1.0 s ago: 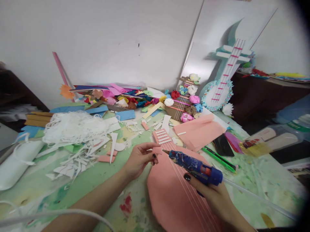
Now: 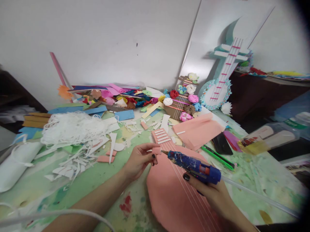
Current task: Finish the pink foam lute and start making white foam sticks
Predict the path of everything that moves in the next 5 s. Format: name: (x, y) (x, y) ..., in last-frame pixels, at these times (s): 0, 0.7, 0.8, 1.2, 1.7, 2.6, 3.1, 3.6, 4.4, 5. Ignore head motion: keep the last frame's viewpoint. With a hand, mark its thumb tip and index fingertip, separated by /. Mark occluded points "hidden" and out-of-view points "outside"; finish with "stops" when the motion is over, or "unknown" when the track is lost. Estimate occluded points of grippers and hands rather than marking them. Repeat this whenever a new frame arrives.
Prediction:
blue hot glue gun: (194, 167) (196, 168) (194, 171) (190, 177) (196, 169) (195, 168) outside (275, 186) (283, 192) (283, 192)
pink foam lute: (176, 186) (176, 186) (176, 186) (176, 186) (176, 186) (176, 186) (176, 186) (176, 186) (183, 179) (183, 190)
small pink foam peg: (156, 151) (158, 153) (159, 154) (159, 154) (160, 154) (161, 154) (154, 146) (147, 136) (147, 133) (153, 127)
left hand: (158, 154)/(159, 147) (160, 155)/(161, 149) (162, 157)/(161, 152) (161, 157)/(161, 152) (161, 158)/(160, 156) (162, 160)/(162, 154) (156, 150)/(155, 143) (147, 140)/(148, 134) (148, 133)/(147, 132) (152, 124)/(151, 124)
right hand: (186, 175)/(188, 172) (187, 173)/(191, 176) (184, 175)/(191, 181) (181, 180)/(186, 182) (185, 176)/(187, 176) (191, 179)/(188, 182) (286, 178)/(286, 181) (263, 175)/(270, 180) (178, 152)/(183, 152) (192, 160)/(202, 165)

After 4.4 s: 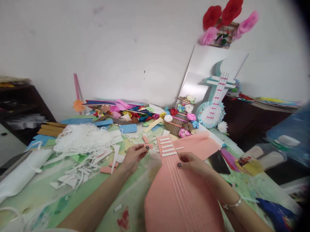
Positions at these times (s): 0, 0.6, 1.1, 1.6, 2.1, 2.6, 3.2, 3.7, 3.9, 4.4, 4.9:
pink foam lute: (180, 193) (179, 202) (174, 204) (173, 203) (174, 205) (172, 204) stops
small pink foam peg: (149, 146) (156, 141) (155, 131) (158, 130) (128, 126) (154, 142) stops
left hand: (149, 146)/(149, 146) (155, 138)/(154, 139) (150, 131)/(153, 132) (156, 128)/(157, 128) (127, 126)/(125, 127) (151, 140)/(150, 141) (153, 141)/(150, 141) (154, 140)/(151, 142) stops
right hand: (176, 166)/(180, 166) (187, 172)/(195, 177) (181, 177)/(185, 179) (180, 180)/(182, 181) (182, 178)/(185, 182) (179, 178)/(184, 183) (179, 177)/(181, 181) (179, 177)/(182, 181) (179, 177)/(183, 183) (179, 178)/(184, 184) (179, 178)/(185, 185)

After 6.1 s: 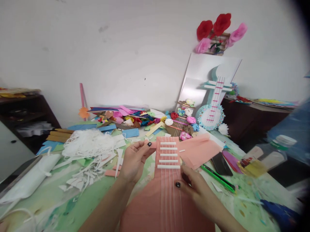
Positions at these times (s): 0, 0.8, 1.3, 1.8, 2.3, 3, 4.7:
pink foam lute: (169, 204) (156, 212) (156, 213) (156, 212) (156, 211) (156, 211) (156, 214)
small pink foam peg: (153, 145) (145, 151) (143, 151) (143, 151) (144, 151) (143, 151) (136, 153)
left hand: (153, 143)/(151, 145) (147, 151)/(145, 152) (146, 151)/(143, 152) (145, 152)/(144, 152) (145, 152)/(144, 152) (146, 153)/(144, 149) (118, 167)/(121, 168)
right hand: (176, 180)/(178, 183) (166, 187)/(171, 192) (165, 187)/(167, 191) (166, 187)/(169, 191) stops

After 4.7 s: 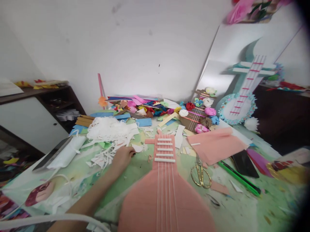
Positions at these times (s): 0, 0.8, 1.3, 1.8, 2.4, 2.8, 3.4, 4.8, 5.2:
blue hot glue gun: hidden hidden (225, 166) (229, 184) (226, 186) (229, 183) (230, 186) (270, 180) (291, 203)
small pink foam peg: hidden (123, 140) (173, 151) (175, 156) (175, 157) (175, 157) (175, 158) (172, 156) (179, 160)
left hand: (132, 153)/(135, 154) (126, 140)/(127, 141) (174, 149)/(173, 156) (176, 152)/(175, 162) (177, 152)/(176, 163) (177, 154)/(177, 164) (177, 154)/(177, 165) (175, 156)/(173, 157) (179, 160)/(173, 163)

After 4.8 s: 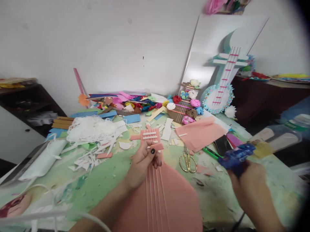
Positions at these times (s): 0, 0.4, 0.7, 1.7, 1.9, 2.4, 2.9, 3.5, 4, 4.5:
blue hot glue gun: (237, 157) (252, 172) (266, 186) stops
small pink foam peg: (136, 137) (136, 137) (136, 137) (136, 137) (136, 137) (139, 135) (143, 136) stops
small pink foam peg: (157, 148) (162, 151) (168, 156) (190, 157) (188, 151) (171, 136) (178, 137) stops
left hand: (159, 147)/(158, 149) (162, 151)/(158, 154) (163, 163)/(165, 164) (142, 167)/(149, 165) (119, 158)/(116, 149) (153, 153)/(158, 149) (158, 159)/(163, 151) stops

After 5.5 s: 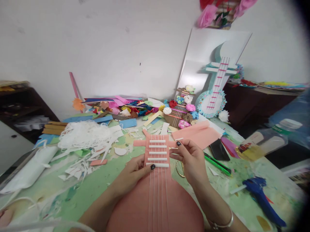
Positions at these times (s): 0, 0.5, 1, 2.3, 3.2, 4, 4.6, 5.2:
left hand: (156, 164)/(163, 155) (156, 164)/(163, 156) (156, 165)/(163, 156) (148, 156)/(155, 149) (149, 142)/(151, 143) (151, 144)/(151, 146) (155, 155)/(156, 161) (141, 161)/(144, 158)
right hand: (179, 142)/(179, 144) (178, 143)/(179, 146) (186, 140)/(180, 141) (178, 144)/(177, 142) (176, 143)/(177, 149) (176, 144)/(177, 150) (168, 157)/(169, 166) (183, 156)/(184, 167)

